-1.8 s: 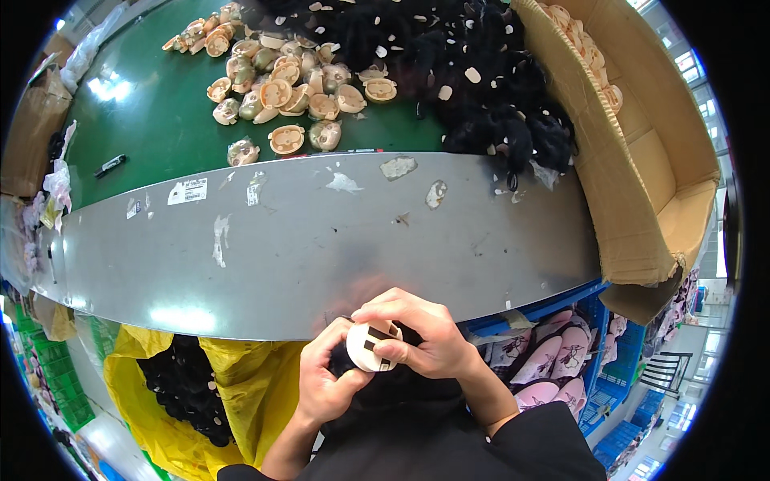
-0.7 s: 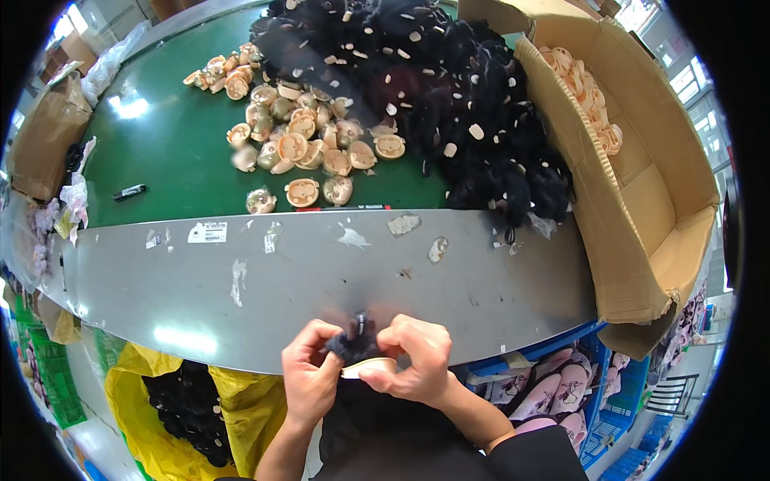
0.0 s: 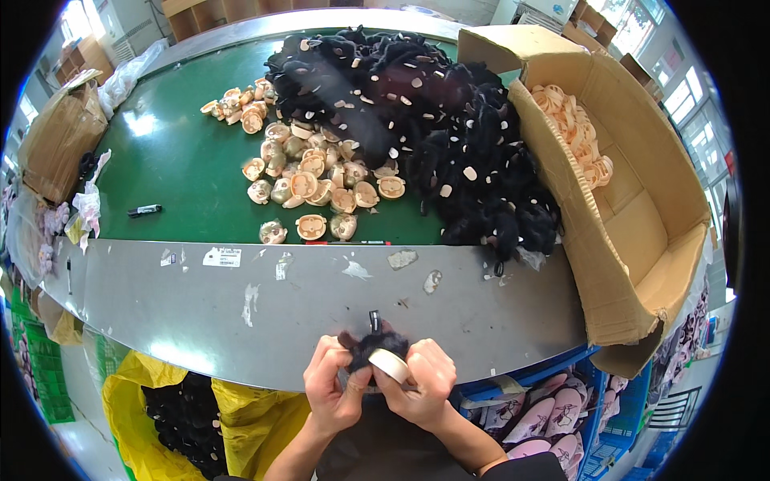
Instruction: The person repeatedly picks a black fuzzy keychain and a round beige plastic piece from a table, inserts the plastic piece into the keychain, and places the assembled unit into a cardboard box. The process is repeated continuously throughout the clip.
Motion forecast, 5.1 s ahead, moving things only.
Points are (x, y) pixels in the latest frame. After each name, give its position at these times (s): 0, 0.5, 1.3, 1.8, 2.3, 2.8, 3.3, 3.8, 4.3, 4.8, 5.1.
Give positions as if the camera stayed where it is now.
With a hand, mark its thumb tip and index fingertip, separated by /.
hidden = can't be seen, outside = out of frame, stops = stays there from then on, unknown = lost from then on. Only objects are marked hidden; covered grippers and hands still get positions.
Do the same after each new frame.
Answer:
black fuzzy keychain: (371, 349) (385, 360) (378, 357) (365, 351) (356, 346) (176, 436) hidden hidden hidden hidden hidden
round beige slotted plastic disc: (390, 366) (406, 365) (384, 366) (371, 367) hidden hidden hidden hidden hidden hidden hidden
black fuzzy keychain: hidden hidden hidden hidden hidden hidden hidden hidden (426, 217) (353, 379) (345, 380)
beige and gold doll face shell: (303, 184) (303, 184) (303, 184) (303, 184) (303, 184) (303, 184) (307, 174) (485, 159) (452, 228) (426, 357) (421, 368)
left hand: (371, 366)/(356, 366) (396, 369)/(381, 371) (381, 372)/(372, 374) (359, 361)/(346, 363) (347, 370)/(332, 376) (168, 448)/(163, 449) (243, 417)/(242, 414) (331, 391)/(339, 393) (328, 388)/(332, 392) (370, 400)/(361, 356) (358, 387)/(356, 357)
right hand: (373, 364)/(410, 379) (407, 366)/(395, 344) (397, 350)/(385, 338) (360, 378)/(378, 342) (364, 358)/(378, 341) (326, 203)/(338, 193) (297, 201)/(308, 186) (481, 158)/(471, 145) (437, 237)/(440, 221) (400, 359)/(394, 367) (416, 370)/(403, 365)

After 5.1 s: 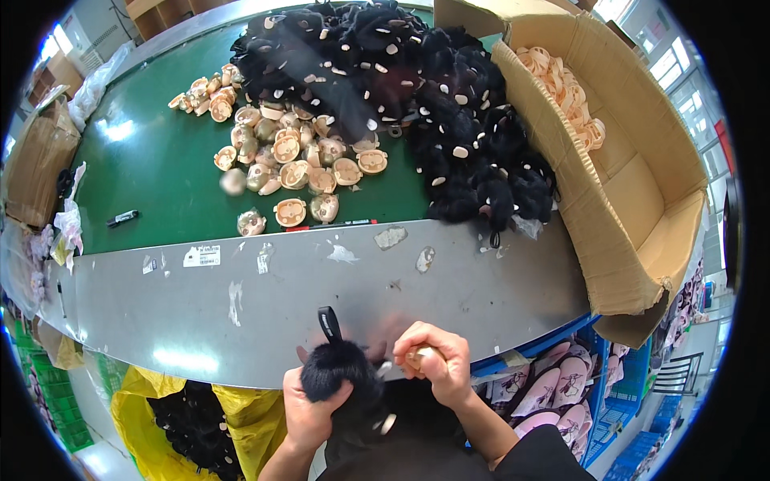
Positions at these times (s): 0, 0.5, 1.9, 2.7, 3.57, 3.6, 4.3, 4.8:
black fuzzy keychain: (340, 375) (350, 378) (345, 392) (350, 391) (346, 383) (346, 383) (358, 387) (354, 390)
beige and gold doll face shell: (420, 357) (420, 365) (405, 371) stops
left hand: (355, 383)/(351, 348) (345, 399)/(344, 343) (362, 405)/(342, 354) (363, 405)/(354, 354) (346, 390)/(326, 337) (344, 389)/(324, 337) (355, 399)/(350, 345) (365, 401)/(341, 353)
right hand: (415, 358)/(401, 352) (389, 358)/(392, 360) (373, 371)/(377, 371) (377, 368)/(381, 366) (377, 381)/(379, 359) (377, 383)/(379, 361) (373, 379)/(377, 355) (377, 369)/(383, 370)

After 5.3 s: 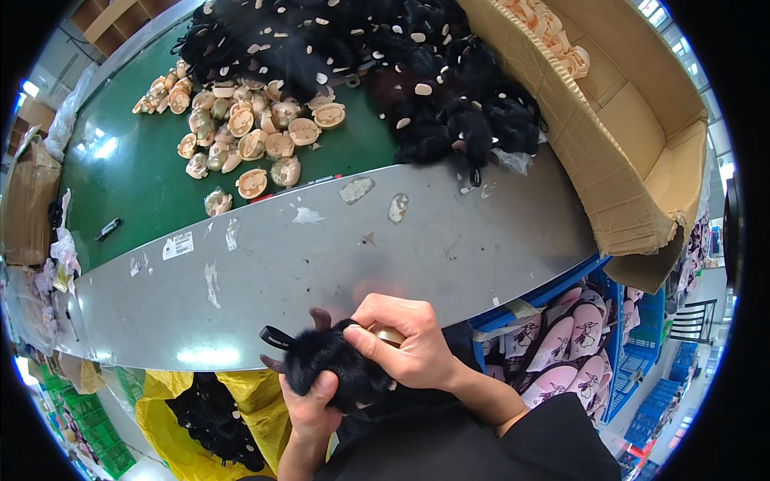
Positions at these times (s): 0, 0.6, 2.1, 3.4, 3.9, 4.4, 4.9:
black fuzzy keychain: (333, 366) (340, 369) (320, 346) (318, 344) (331, 352) (348, 365) (353, 360)
beige and gold doll face shell: (386, 335) (390, 339) (386, 340) (352, 346) (365, 348) (383, 334) (374, 319)
left hand: (330, 378)/(312, 323) (339, 385)/(325, 318) (338, 348)/(319, 314) (337, 346)/(332, 324) (335, 350)/(346, 330) (346, 371)/(355, 338) (337, 360)/(357, 343)
right hand: (349, 335)/(356, 335) (356, 333)/(362, 331) (367, 345)/(360, 321) (335, 365)/(331, 311) (340, 359)/(348, 318) (365, 361)/(359, 325) (362, 331)/(350, 314)

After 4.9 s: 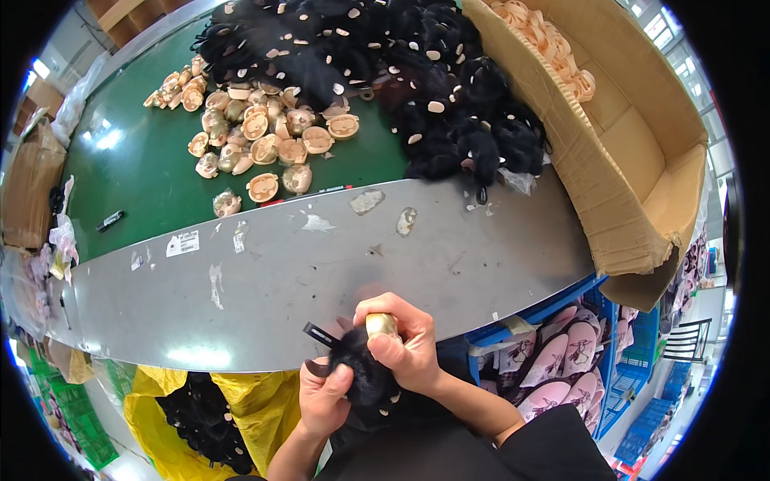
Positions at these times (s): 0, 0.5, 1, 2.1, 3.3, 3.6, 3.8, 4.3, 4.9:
black fuzzy keychain: (359, 367) (353, 357) (345, 362) (363, 356) (375, 340) (369, 337) (373, 332) (372, 359) (374, 375)
beige and gold doll face shell: (381, 327) (371, 315) (370, 332) (404, 358) (407, 335) (396, 337) (396, 337) (398, 375) hidden
left hand: (342, 366)/(361, 351) (378, 377)/(365, 367) (352, 391)/(354, 351) (373, 352)/(380, 339) (384, 344)/(381, 336) (386, 341)/(372, 330) (391, 342)/(374, 330) (381, 376)/(367, 364) (375, 374)/(347, 377)
right hand: (371, 339)/(357, 322) (355, 319)/(352, 311) (346, 344)/(351, 322) (397, 377)/(390, 331) (384, 335)/(401, 307) (394, 326)/(394, 307) (392, 328)/(396, 304) (416, 387)/(380, 356) (384, 372)/(396, 367)

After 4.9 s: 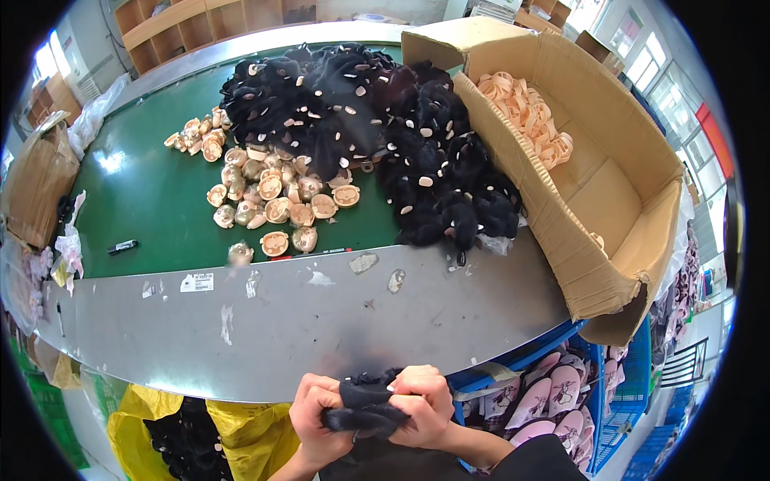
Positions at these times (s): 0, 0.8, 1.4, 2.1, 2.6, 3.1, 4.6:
black fuzzy keychain: (366, 405) (355, 397) (342, 359) (342, 332) (333, 373) (305, 429) (330, 392)
round beige slotted plastic disc: hidden hidden hidden hidden (383, 352) (316, 410) (355, 394)
left hand: (366, 406)/(342, 406) (371, 417)/(343, 362) (327, 371)/(290, 323) (325, 350)/(313, 323) (345, 383)/(331, 354) (333, 426)/(319, 406) (334, 399)/(312, 353)
right hand: (374, 403)/(385, 397) (372, 415)/(373, 406) (548, 294)/(563, 253) (535, 190)/(535, 188) (411, 346)/(390, 333) (316, 410)/(313, 391) (367, 386)/(376, 381)

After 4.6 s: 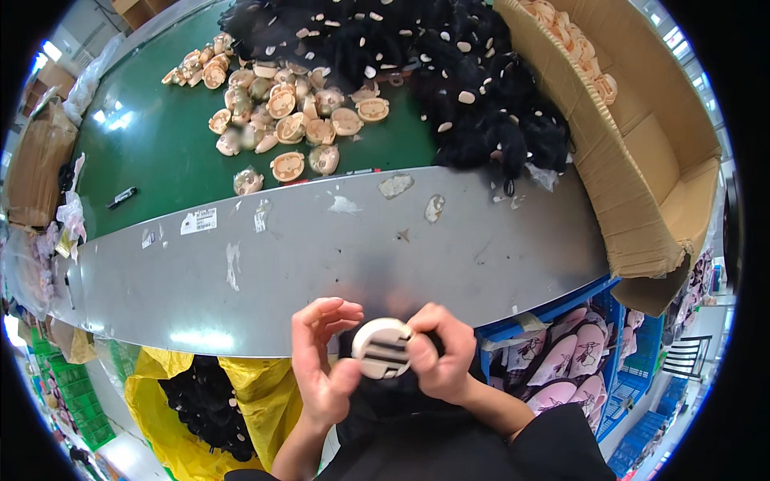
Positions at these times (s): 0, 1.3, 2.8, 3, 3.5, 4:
black fuzzy keychain: (355, 346) (378, 325) (356, 310) (346, 305) (338, 301) (312, 318)
round beige slotted plastic disc: (384, 349) (407, 343) (377, 330) (369, 318) (361, 309) (327, 335)
left hand: (361, 360)/(333, 298) (383, 355)/(372, 362) (344, 319)/(345, 323) (340, 317)/(338, 324) (344, 326)/(336, 330) (314, 351)/(303, 356)
right hand: (400, 340)/(409, 332) (417, 341)/(399, 350) (381, 342)/(401, 336) (372, 330)/(402, 333) (357, 312)/(382, 290) (336, 320)/(328, 280)

